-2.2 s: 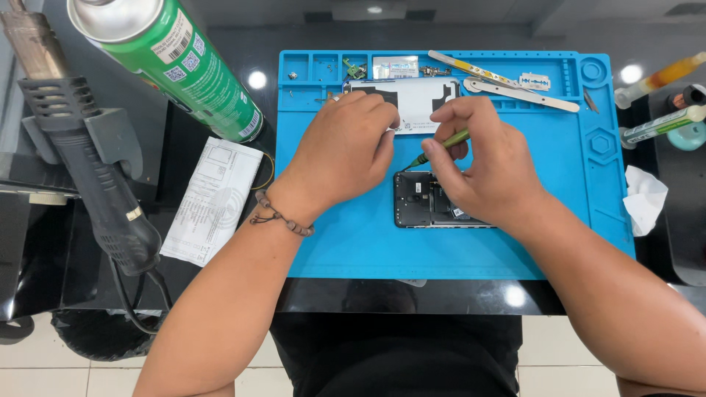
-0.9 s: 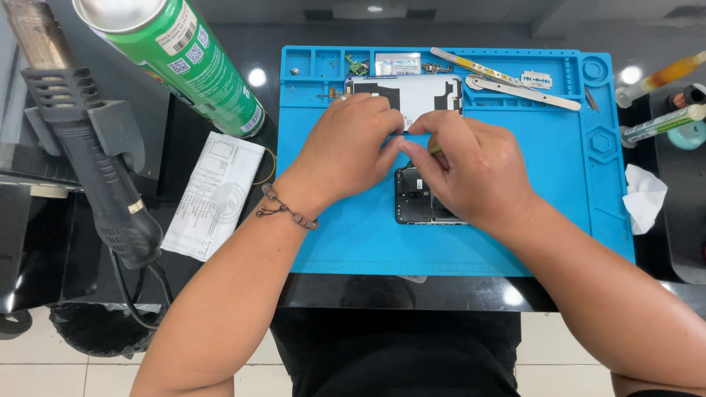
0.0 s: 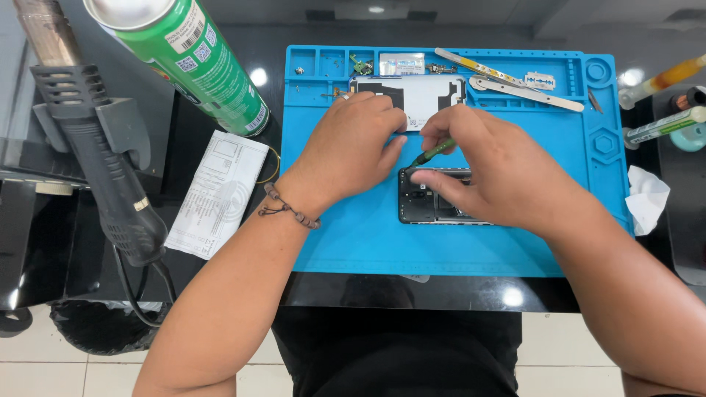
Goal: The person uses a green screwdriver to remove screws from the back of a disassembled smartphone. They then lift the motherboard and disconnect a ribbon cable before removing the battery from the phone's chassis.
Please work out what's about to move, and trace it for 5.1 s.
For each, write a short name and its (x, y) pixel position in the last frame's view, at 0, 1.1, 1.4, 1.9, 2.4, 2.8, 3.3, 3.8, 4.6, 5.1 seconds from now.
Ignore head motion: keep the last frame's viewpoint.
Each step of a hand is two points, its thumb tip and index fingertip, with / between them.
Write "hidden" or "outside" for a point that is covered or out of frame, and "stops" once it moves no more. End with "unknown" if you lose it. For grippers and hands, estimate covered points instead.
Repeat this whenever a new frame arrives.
green precision screwdriver: (434, 152) (438, 152) (441, 150) (441, 148) (442, 149) (448, 143) (465, 131) (449, 162) (431, 165) (430, 164)
left hand: (403, 139)/(392, 139) (390, 155)/(401, 163) (394, 165)/(400, 169) (392, 169)/(396, 174) (397, 170)/(399, 175) (406, 167)/(401, 174) (408, 119)/(402, 118) (404, 131)/(394, 124) (401, 172)/(392, 150) (402, 175)/(394, 148)
right hand: (420, 183)/(428, 142) (436, 164)/(428, 128) (427, 162)/(437, 130) (436, 164)/(436, 127) (436, 163)/(439, 134) (440, 156)/(446, 122) (460, 135)/(475, 103) (436, 165)/(441, 144) (411, 160)/(423, 157) (429, 178)/(426, 160)

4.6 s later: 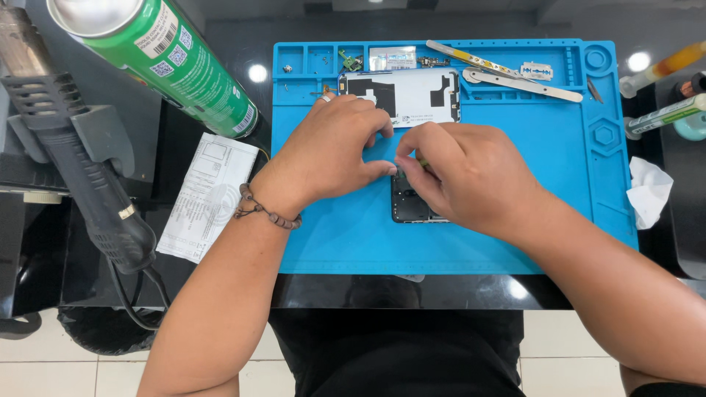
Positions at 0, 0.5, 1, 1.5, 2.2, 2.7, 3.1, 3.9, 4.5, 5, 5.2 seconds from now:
green precision screwdriver: (422, 163) (421, 163) (425, 160) (433, 155) (434, 155) (428, 157) (429, 156) (431, 156) stops
right hand: (402, 158)/(413, 156) (420, 177)/(416, 159) (409, 171)/(412, 149) (406, 162)/(427, 148) (408, 167)/(424, 142) (404, 186)/(418, 141) (419, 173)/(417, 145) (409, 177)/(424, 141) (404, 175)/(424, 141) (424, 177)/(420, 142) (427, 173)/(424, 139)

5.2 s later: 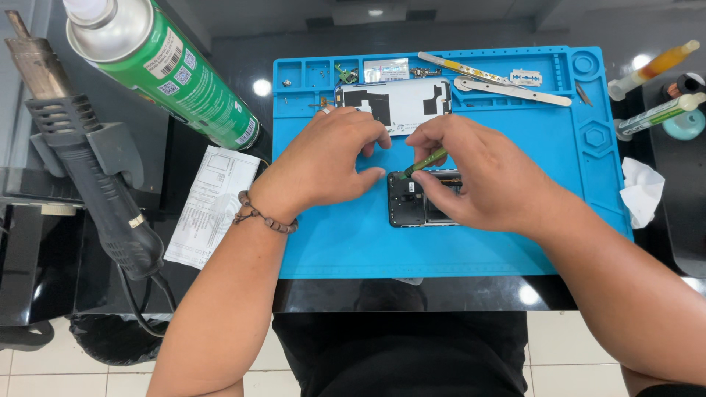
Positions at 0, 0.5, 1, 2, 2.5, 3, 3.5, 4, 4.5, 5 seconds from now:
green precision screwdriver: (427, 161) (433, 148) (449, 135) (423, 187) (423, 189) (423, 192) (422, 195) (422, 192) stops
left hand: (380, 174)/(384, 155) (401, 178)/(389, 179) (379, 125)/(372, 121) (395, 181)/(396, 148) (391, 181)/(396, 149) (394, 186)/(396, 149) (396, 184)/(396, 150) (391, 181)/(394, 151) (396, 184)/(396, 151) (397, 184)/(397, 150)
right hand: (420, 178)/(415, 146) (424, 163)/(426, 127) (438, 144)/(452, 113) (399, 194)/(408, 180) (410, 204)/(407, 195) (399, 194)/(419, 180) (410, 210)/(403, 184) (419, 201)/(408, 186) (411, 197)/(412, 183) (402, 207)/(416, 180)

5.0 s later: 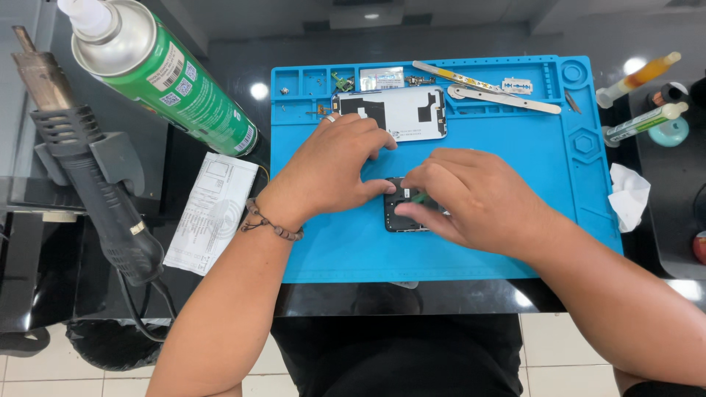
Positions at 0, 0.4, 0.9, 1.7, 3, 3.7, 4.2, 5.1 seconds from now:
green precision screwdriver: (420, 196) (421, 194) (421, 192) (424, 189) (431, 179) (466, 133) (447, 155) (415, 198)
left hand: (393, 190)/(392, 156) (392, 191)/(391, 156) (392, 190)/(391, 157) (386, 187)/(387, 150) (386, 178)/(397, 165) (371, 126)/(356, 140) (380, 133)/(387, 121) (383, 193)/(379, 177)
right hand: (398, 212)/(410, 187) (412, 208)/(409, 188) (406, 202)/(409, 186) (415, 192)/(410, 183) (431, 185)/(420, 165) (454, 135)/(473, 105) (438, 160)/(447, 130) (390, 204)/(396, 189)

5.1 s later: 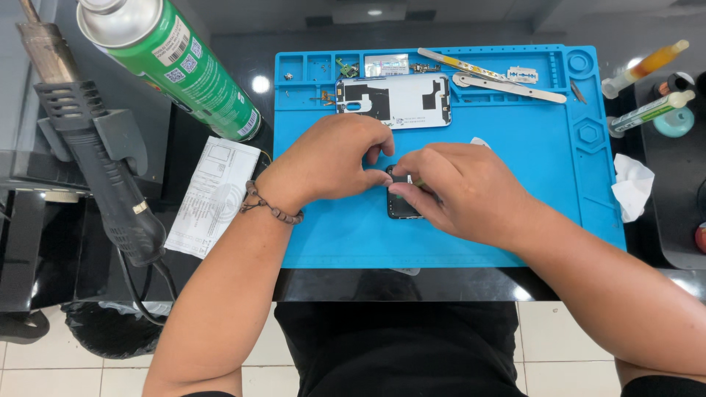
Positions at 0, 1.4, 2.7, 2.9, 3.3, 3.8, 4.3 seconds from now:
right hand: (394, 189)/(400, 173) (412, 198)/(404, 177) (418, 189)/(406, 180) (415, 193)/(408, 181) (413, 185)/(409, 179) (409, 185)/(409, 169) (417, 190)/(406, 177)

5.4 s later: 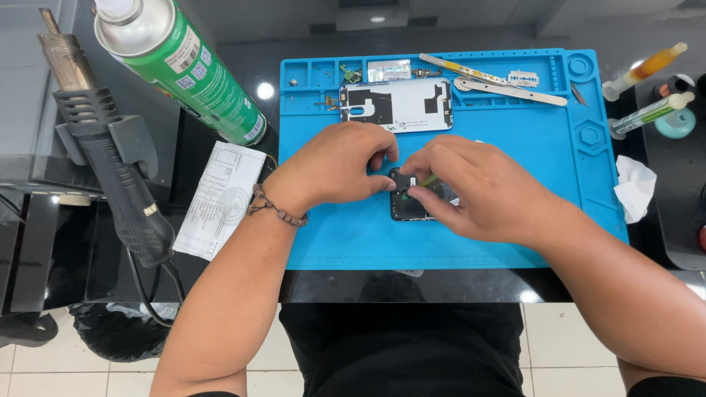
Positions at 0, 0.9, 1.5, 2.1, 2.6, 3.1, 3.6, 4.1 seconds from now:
green precision screwdriver: (425, 182) (426, 179) (438, 165) (466, 125) (436, 176) (428, 187) (415, 205) (417, 205)
left hand: (385, 181)/(391, 161) (385, 180)/(392, 160) (387, 180)/(395, 170) (397, 122)/(380, 129) (399, 144)/(394, 131) (393, 188)/(383, 166) (390, 186)/(385, 168) (388, 184)/(389, 168)
right hand: (415, 187)/(410, 174) (419, 186)/(412, 171) (434, 167)/(427, 150) (457, 124)/(471, 97) (420, 183)/(419, 165) (410, 198)/(405, 178) (396, 219)/(401, 198) (414, 220)/(402, 202)

